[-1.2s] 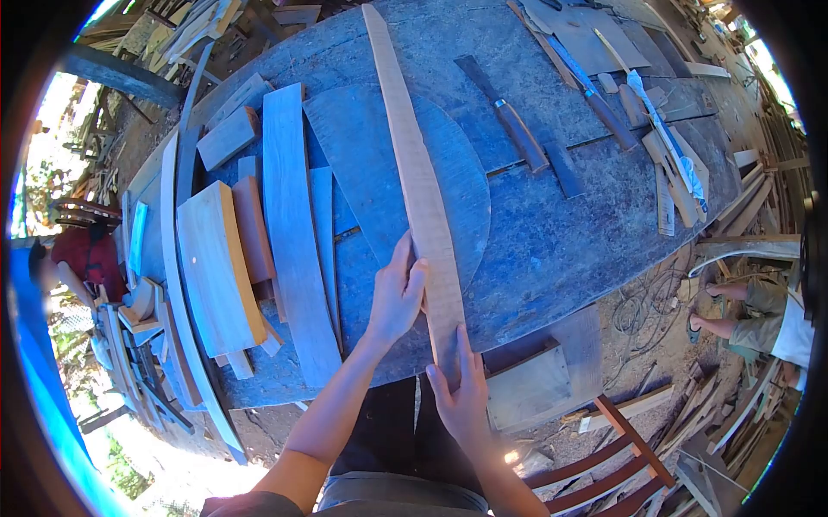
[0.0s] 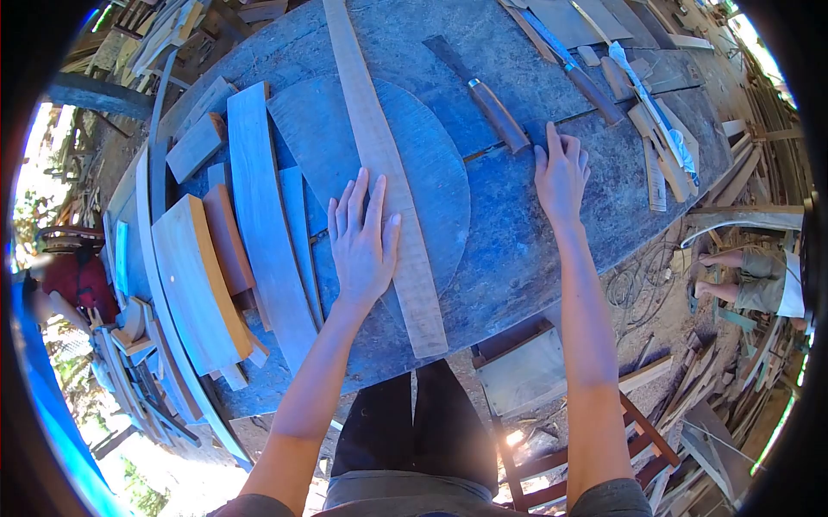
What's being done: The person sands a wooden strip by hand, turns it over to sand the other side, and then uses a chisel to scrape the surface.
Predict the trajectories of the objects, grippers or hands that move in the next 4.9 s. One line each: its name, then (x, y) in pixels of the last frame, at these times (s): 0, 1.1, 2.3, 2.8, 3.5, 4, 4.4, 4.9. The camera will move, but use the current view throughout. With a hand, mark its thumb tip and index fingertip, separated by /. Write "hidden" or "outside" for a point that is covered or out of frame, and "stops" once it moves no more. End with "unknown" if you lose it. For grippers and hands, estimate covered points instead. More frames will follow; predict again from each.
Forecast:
long tapered wooden strip: (383, 171) (388, 185) (381, 190) (377, 158) (379, 171) (471, 273) (500, 209) (408, 231)
wide chisel with brown wooden handle: (477, 88) (468, 113) (470, 125) stops
left hand: (393, 216)/(380, 179) (432, 347)/(435, 344) (406, 329)/(415, 334) (416, 332)/(402, 355) (416, 354)/(419, 354) (323, 349)/(335, 348) (320, 228)/(315, 203) (397, 226)/(384, 185)
right hand: (543, 149)/(554, 126) (471, 149)/(491, 113) (473, 160)/(492, 128) (465, 178)/(459, 136) (363, 79)/(340, 76) (660, 172)/(639, 117) (574, 344)/(602, 285) (429, 339)/(444, 294)

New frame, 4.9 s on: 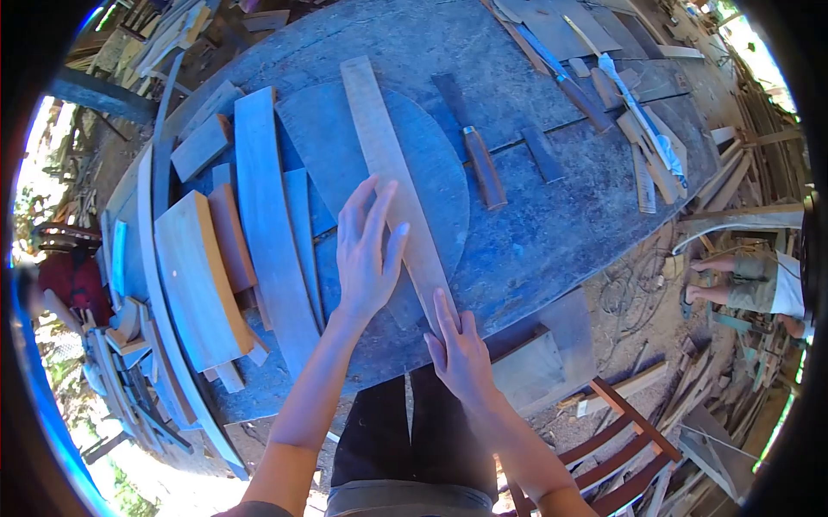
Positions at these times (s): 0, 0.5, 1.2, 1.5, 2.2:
wide chisel with brown wooden handle: (471, 134) (471, 134) (412, 160) (380, 114) (376, 108)
right hand: (430, 337)/(444, 291) (474, 193)/(490, 157) (424, 199)/(425, 155) (393, 147)/(389, 109) (388, 146)/(393, 106)

